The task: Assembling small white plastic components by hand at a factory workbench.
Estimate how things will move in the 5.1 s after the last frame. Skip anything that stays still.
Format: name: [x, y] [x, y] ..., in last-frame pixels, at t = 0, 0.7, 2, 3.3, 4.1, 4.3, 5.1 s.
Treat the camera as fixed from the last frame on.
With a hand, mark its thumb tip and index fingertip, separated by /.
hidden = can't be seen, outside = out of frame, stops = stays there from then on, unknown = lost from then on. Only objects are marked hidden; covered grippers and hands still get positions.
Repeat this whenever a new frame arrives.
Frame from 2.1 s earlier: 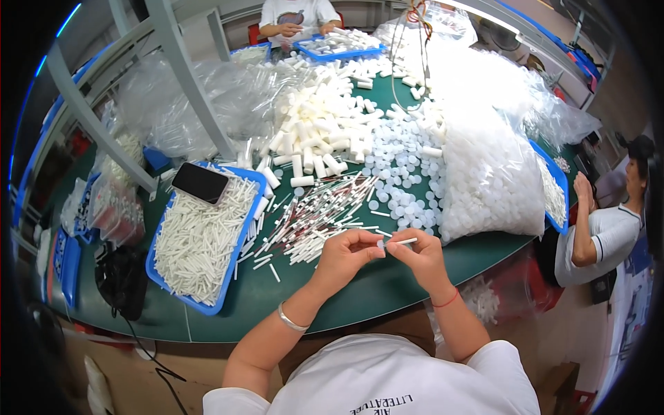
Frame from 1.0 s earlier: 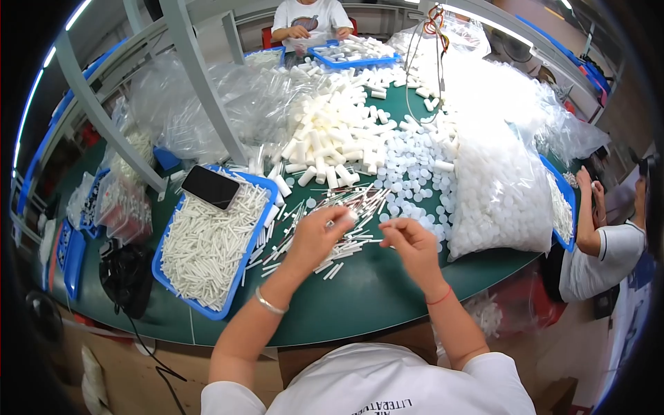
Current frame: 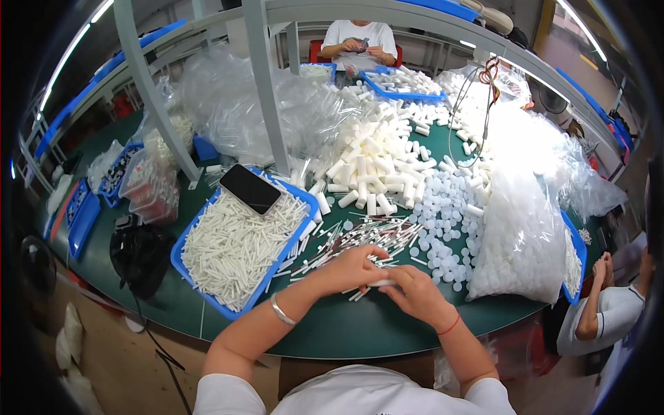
white plastic tube: [382, 282] [395, 257] [394, 304] [398, 326] hidden hidden hidden
left hand: [385, 274]/[385, 260] [340, 173]/[345, 158] [399, 293]/[395, 306] [399, 296]/[406, 322] [362, 297]/[363, 292] [360, 291]/[358, 291] [367, 287]/[371, 277]
right hand: [385, 290]/[384, 272] [396, 266]/[397, 252] [398, 308]/[399, 294] [389, 346]/[411, 306] [434, 396]/[452, 386] [446, 379]/[452, 373] [405, 252]/[401, 254]

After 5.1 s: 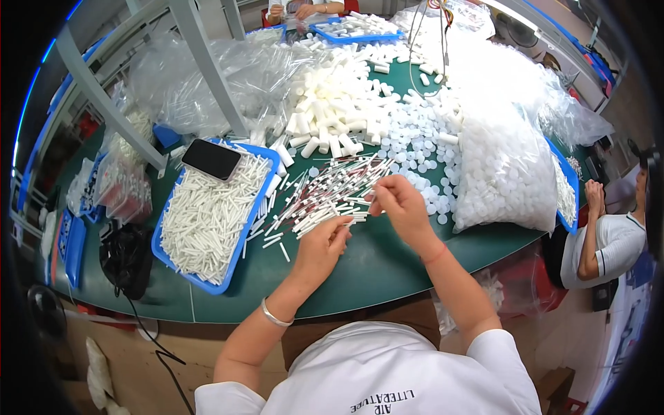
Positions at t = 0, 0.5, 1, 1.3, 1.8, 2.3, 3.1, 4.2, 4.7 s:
thin white stick with red core: [371, 197] [375, 225] [392, 227] [423, 225] [420, 215] [406, 224] [416, 193] [386, 204] [380, 210]
small translucent round cap: hidden hidden hidden hidden [390, 204] [394, 222] [407, 193] hidden hidden
left hand: [346, 232]/[349, 221] [363, 235]/[367, 229] [387, 233]/[388, 231] [387, 194]/[384, 181] [392, 214]/[392, 195] [391, 230]/[395, 213] [384, 174]/[390, 162] [370, 217]/[371, 204] [361, 223]/[367, 209]
right hand: [378, 188]/[374, 191] [393, 212]/[387, 213] [400, 227]/[397, 226] [427, 210]/[423, 208] [416, 218]/[417, 209] [410, 228]/[410, 223] [414, 193]/[410, 198] [384, 212]/[383, 203] [381, 216]/[379, 208]

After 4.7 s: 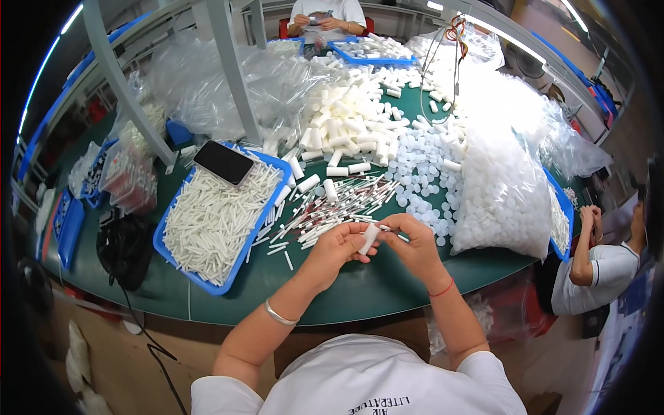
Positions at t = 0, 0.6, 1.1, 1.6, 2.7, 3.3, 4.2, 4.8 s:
white plastic tube: [368, 240] [359, 247] [365, 215] [381, 204] [368, 248] [364, 244] [375, 261] [366, 284]
left hand: [366, 239]/[371, 227] [356, 246]/[360, 238] [321, 146]/[312, 137] [324, 161]/[326, 146] [359, 249]/[364, 259] [354, 244]/[363, 257] [362, 258]/[373, 270] [371, 261]/[381, 282]
right hand: [384, 234]/[384, 227] [382, 243]/[373, 234] [363, 227]/[363, 213] [383, 213]/[383, 201] [390, 349]/[369, 347] outside [391, 272]/[395, 236] [375, 275]/[365, 264]

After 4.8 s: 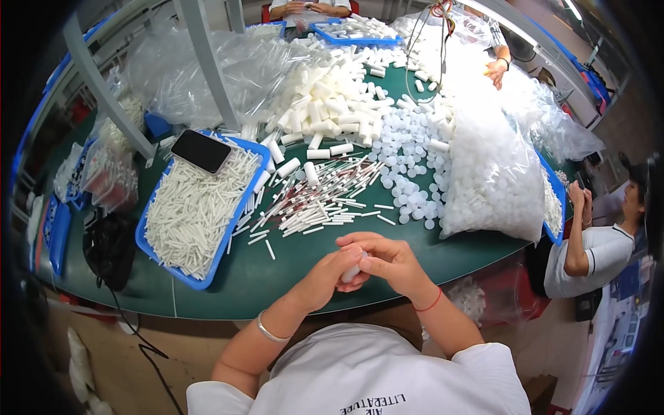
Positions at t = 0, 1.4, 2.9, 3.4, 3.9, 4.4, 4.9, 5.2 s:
white plastic tube: [352, 272] [394, 290] hidden hidden hidden hidden hidden hidden
thin white stick with red core: hidden hidden hidden hidden hidden [345, 215] [355, 235] [373, 252]
left hand: [356, 247]/[368, 269] [396, 259]/[409, 290] [334, 223]/[333, 214] [331, 216]/[330, 209] [330, 216]/[330, 208] [335, 218]/[338, 211] [346, 238]/[345, 233] [365, 253]/[365, 247]
right hand: [360, 262]/[350, 251] [391, 312]/[412, 272] [337, 179]/[339, 178] [372, 184]/[367, 181] [365, 189]/[366, 189] [358, 218]/[358, 212] [366, 245]/[356, 224] [376, 255]/[371, 226]

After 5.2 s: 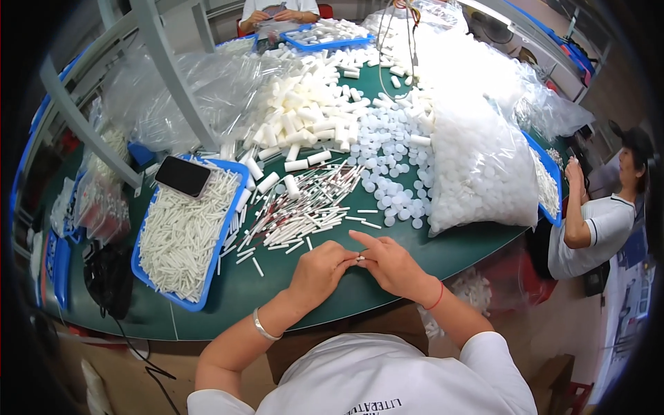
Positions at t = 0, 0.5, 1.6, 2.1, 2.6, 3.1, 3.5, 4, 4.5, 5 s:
thin white stick with red core: [359, 258] [422, 240] [404, 245] [387, 226] [388, 186] [354, 193] [343, 179] [338, 213] hidden hidden
small translucent round cap: hidden hidden [377, 245] [369, 231] [369, 186] hidden hidden hidden hidden hidden
white plastic tube: [297, 165] [297, 165] [297, 165] [297, 165] [303, 177] [311, 192] [315, 182] [323, 223] [312, 210] [347, 193]
left hand: [352, 261]/[351, 254] [390, 227]/[388, 221] [374, 248]/[376, 239] [369, 238]/[366, 224] [301, 170]/[298, 165] [317, 201]/[310, 186] [324, 191]/[316, 175] [326, 212]/[333, 216] [328, 221]/[318, 203] [316, 154]/[318, 149]
right hand: [363, 261]/[353, 233] [417, 244]/[418, 238] [394, 250]/[392, 242] [377, 229]/[373, 225] [376, 183]/[373, 184] [355, 198]/[350, 193] [344, 190]/[343, 179] [342, 215]/[342, 209] [344, 227]/[329, 212] [348, 203]/[352, 190]

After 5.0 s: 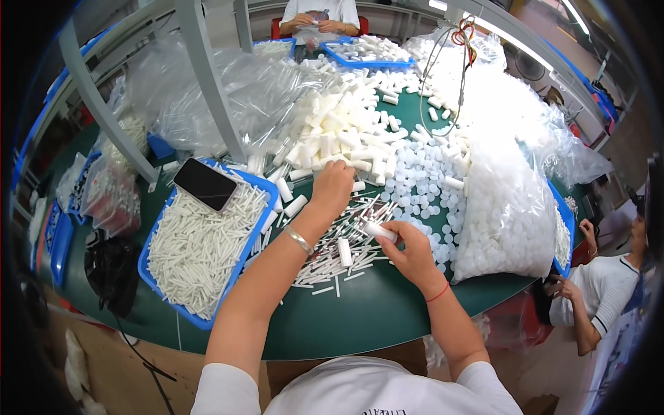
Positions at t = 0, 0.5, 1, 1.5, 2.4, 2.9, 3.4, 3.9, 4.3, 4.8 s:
white plastic tube: [380, 231] [394, 213] [383, 229] [369, 289] [385, 325] [378, 326] [399, 344] [408, 353] [422, 361] hidden
left hand: [349, 181]/[351, 176] [341, 193]/[348, 182] [370, 234]/[370, 217] [383, 286]/[367, 289] [377, 308]/[378, 328] [374, 296]/[383, 321] [402, 318]/[405, 334] [403, 322]/[415, 343] [421, 331]/[432, 354] [356, 278]/[357, 266]
right hand: [378, 240]/[385, 227] [394, 219]/[395, 208] [392, 237]/[392, 220] [376, 302]/[376, 272] [378, 326]/[361, 307] [388, 310]/[368, 287] [406, 331]/[395, 304] [401, 371]/[420, 336] [413, 368]/[431, 340] [433, 372]/[451, 360]

